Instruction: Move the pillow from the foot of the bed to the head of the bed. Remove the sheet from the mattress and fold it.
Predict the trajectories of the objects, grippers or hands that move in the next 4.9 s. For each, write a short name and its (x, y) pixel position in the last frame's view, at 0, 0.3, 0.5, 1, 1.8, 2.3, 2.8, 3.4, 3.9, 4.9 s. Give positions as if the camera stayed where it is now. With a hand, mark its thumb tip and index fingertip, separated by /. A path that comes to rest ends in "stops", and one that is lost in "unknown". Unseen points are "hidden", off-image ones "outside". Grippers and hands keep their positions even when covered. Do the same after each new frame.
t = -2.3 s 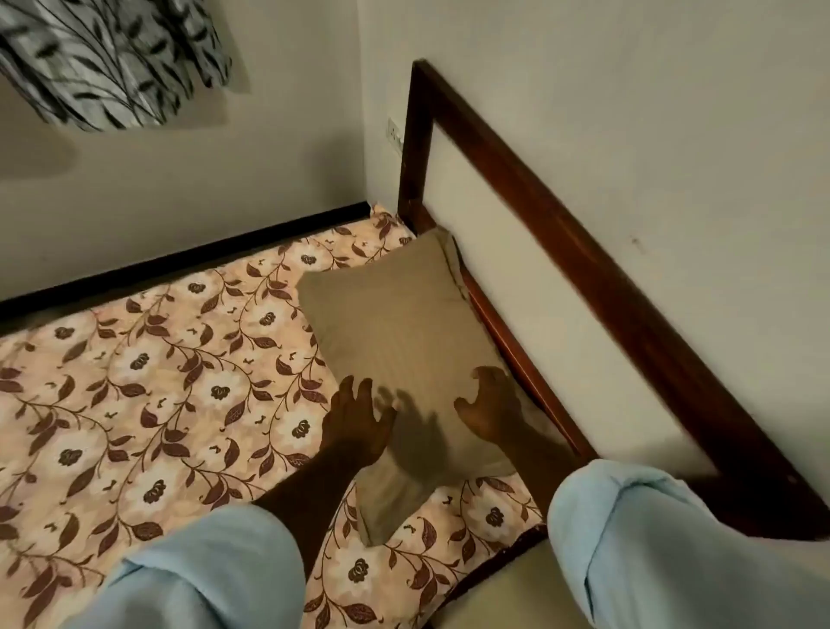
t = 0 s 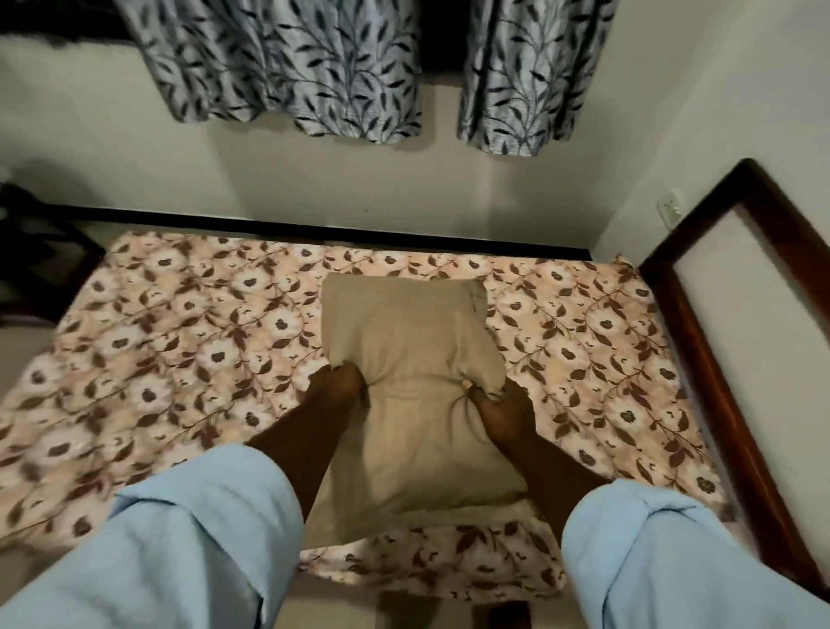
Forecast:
tan pillow: (415, 396) (317, 403) (280, 401) (196, 383) (152, 353) stops
left hand: (354, 374)/(349, 381) (223, 393)/(227, 397) (161, 380)/(167, 386) (71, 352)/(73, 347) (34, 338)/(19, 322) (115, 349)/(115, 331) (189, 340)/(184, 329) (299, 365)/(290, 349) (427, 401)/(414, 380) (634, 400)/(623, 386)
right hand: (463, 380)/(488, 382) (345, 379)/(375, 378) (312, 361)/(335, 384) (200, 348)/(242, 362) (139, 338)/(168, 332) (157, 347)/(175, 345) (225, 347)/(240, 342) (339, 377)/(351, 368) (469, 415)/(477, 404) (656, 418)/(657, 401)

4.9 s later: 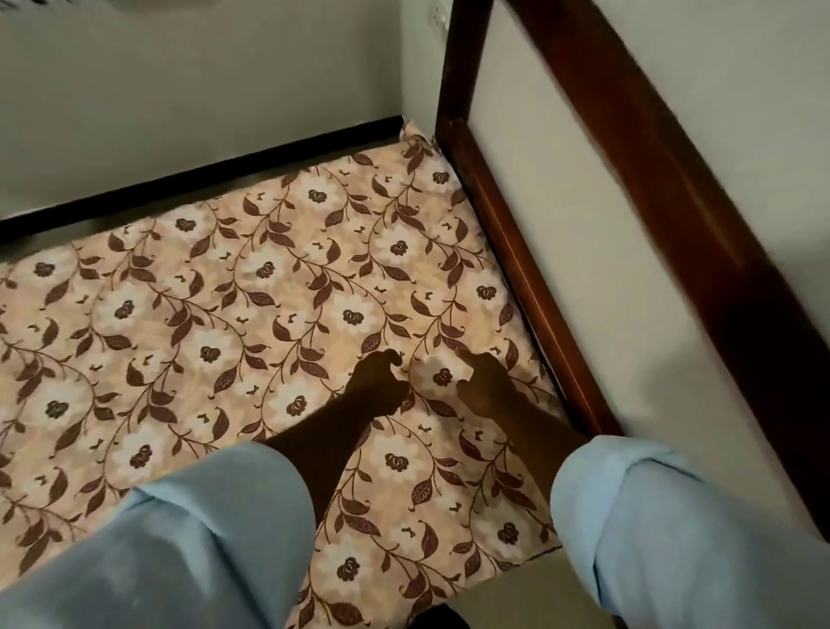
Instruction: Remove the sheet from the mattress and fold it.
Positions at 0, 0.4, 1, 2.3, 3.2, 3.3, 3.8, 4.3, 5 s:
peach floral bed sheet: (233, 357) (233, 357) (273, 349) (5, 460) outside outside outside outside outside
left hand: (411, 385)/(400, 362) (418, 387)/(407, 365) (411, 385)/(397, 365) (275, 446)/(280, 399) outside/(35, 427) outside outside outside outside
right hand: (456, 386)/(460, 353) (455, 371)/(473, 346) (459, 359)/(458, 354) (271, 351)/(258, 342) (55, 489)/(67, 446) (7, 459)/(48, 430) outside (14, 449)/(108, 404) outside

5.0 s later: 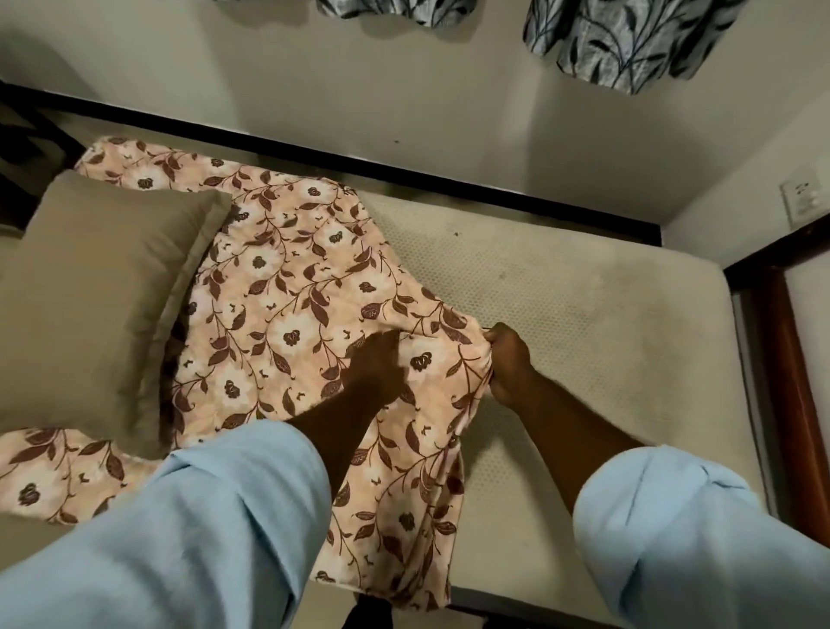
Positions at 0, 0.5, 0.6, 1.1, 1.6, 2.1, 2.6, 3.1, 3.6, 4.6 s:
peach floral bed sheet: (311, 331) (313, 325) (309, 323) (277, 339) (282, 333) (245, 329) (183, 323) (193, 324) (225, 349) (273, 372)
left hand: (408, 367)/(400, 336) (386, 316)/(385, 317) (383, 312)/(380, 317) (400, 320)/(397, 336) (356, 374)/(337, 313) (300, 318)/(305, 320) (275, 301)/(272, 305) (254, 339)/(258, 302) (274, 315)/(279, 312) (311, 340)/(322, 338)
right hand: (482, 337)/(475, 341) (498, 328)/(489, 333) (483, 338)/(494, 326) (401, 349)/(396, 340) (404, 329)/(394, 325) (395, 318)/(397, 323) (255, 331)/(275, 310) (283, 316)/(288, 312) (321, 317)/(324, 310) (397, 340)/(391, 333)

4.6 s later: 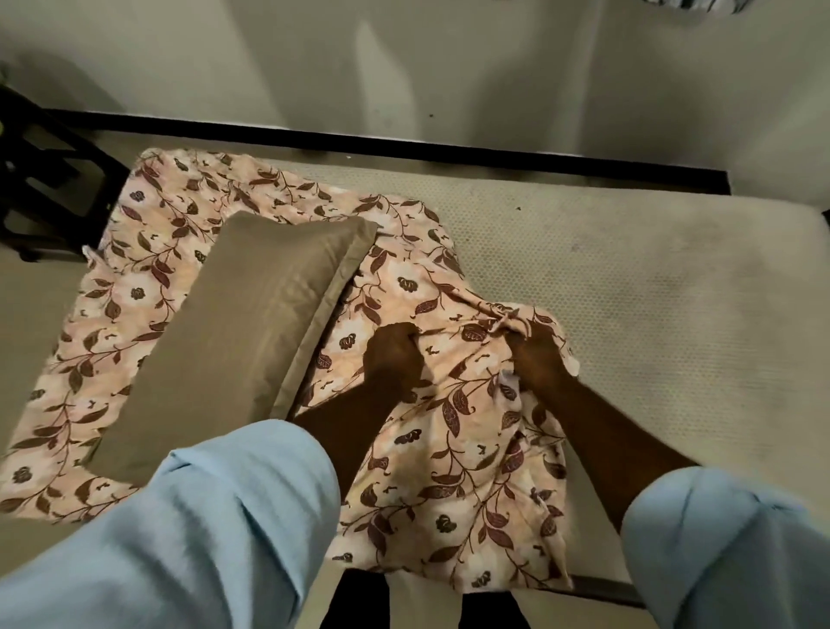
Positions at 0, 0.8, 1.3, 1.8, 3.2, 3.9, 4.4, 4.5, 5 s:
tan pillow: (244, 335) (244, 335) (244, 335) (244, 335) (463, 336) (284, 312) (191, 310) (184, 310) (184, 308)
peach floral bed sheet: (428, 383) (264, 273) (325, 279) (386, 316) (306, 308) stops
left hand: (411, 338)/(419, 334) (506, 312)/(511, 312) (489, 370)/(473, 317) (540, 340)/(542, 332) (411, 363)/(409, 367) (167, 328)/(172, 320) (27, 308)/(29, 300) (35, 320)/(39, 311) (170, 363)/(136, 343)

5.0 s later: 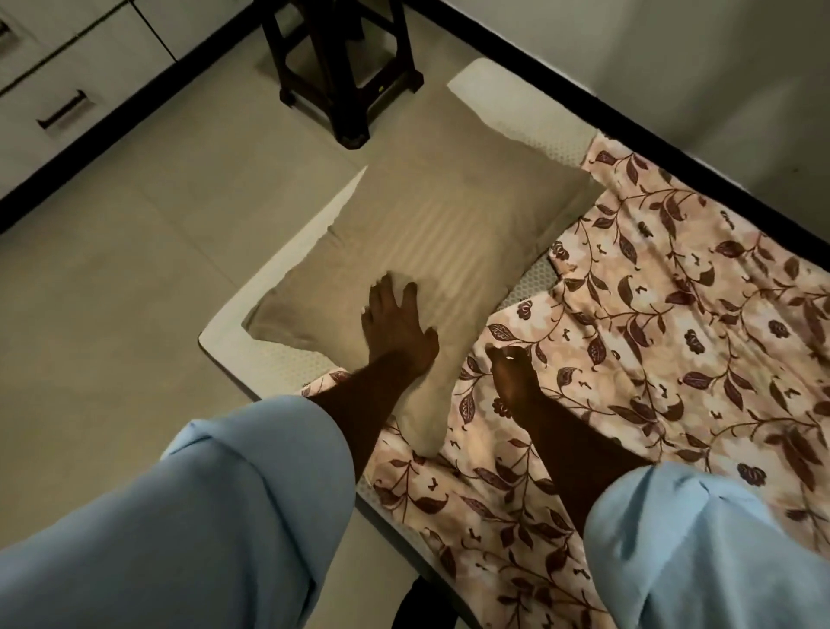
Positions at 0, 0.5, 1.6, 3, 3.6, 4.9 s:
peach floral bed sheet: (635, 363) (635, 363) (674, 441) (675, 500) (617, 519) (675, 445)
left hand: (434, 332)/(412, 289) (520, 486)/(510, 429) outside outside (723, 612)/(740, 535) (780, 576)/(768, 568)
right hand: (489, 344)/(498, 351) (551, 469)/(569, 463) outside outside (760, 606)/(755, 576) (801, 624)/(819, 607)

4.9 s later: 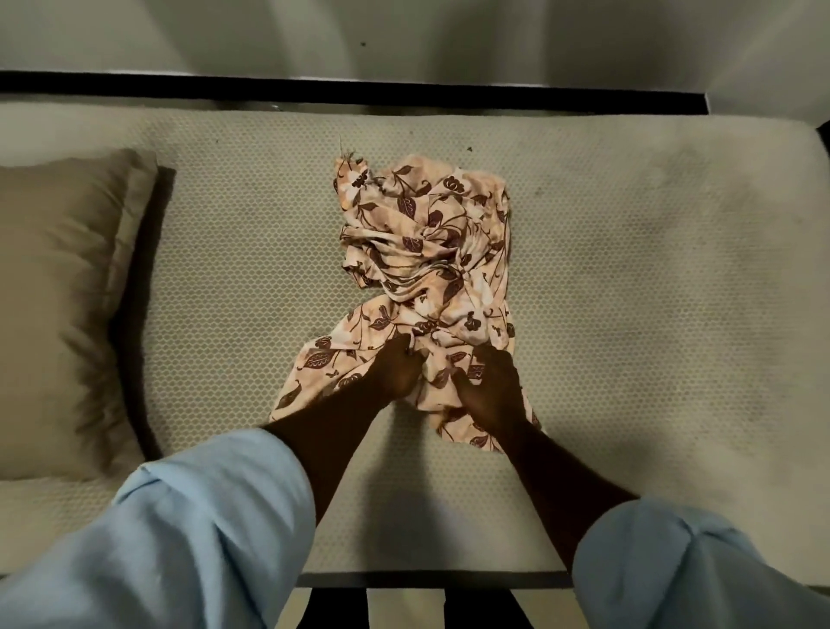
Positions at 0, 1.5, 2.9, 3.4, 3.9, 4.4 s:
peach floral bed sheet: (421, 305) (442, 274) (377, 270) (384, 284) (376, 291) (369, 284)
left hand: (425, 353)/(424, 353) (354, 242)/(369, 239) (118, 109)/(158, 147) (185, 196)/(129, 249) (143, 165)/(156, 237) (109, 176)/(118, 208)
right hand: (451, 374)/(471, 352) (541, 219)/(534, 240) (426, 261)/(455, 233) (548, 216)/(569, 192) (582, 199)/(589, 207) (550, 226)/(573, 227)

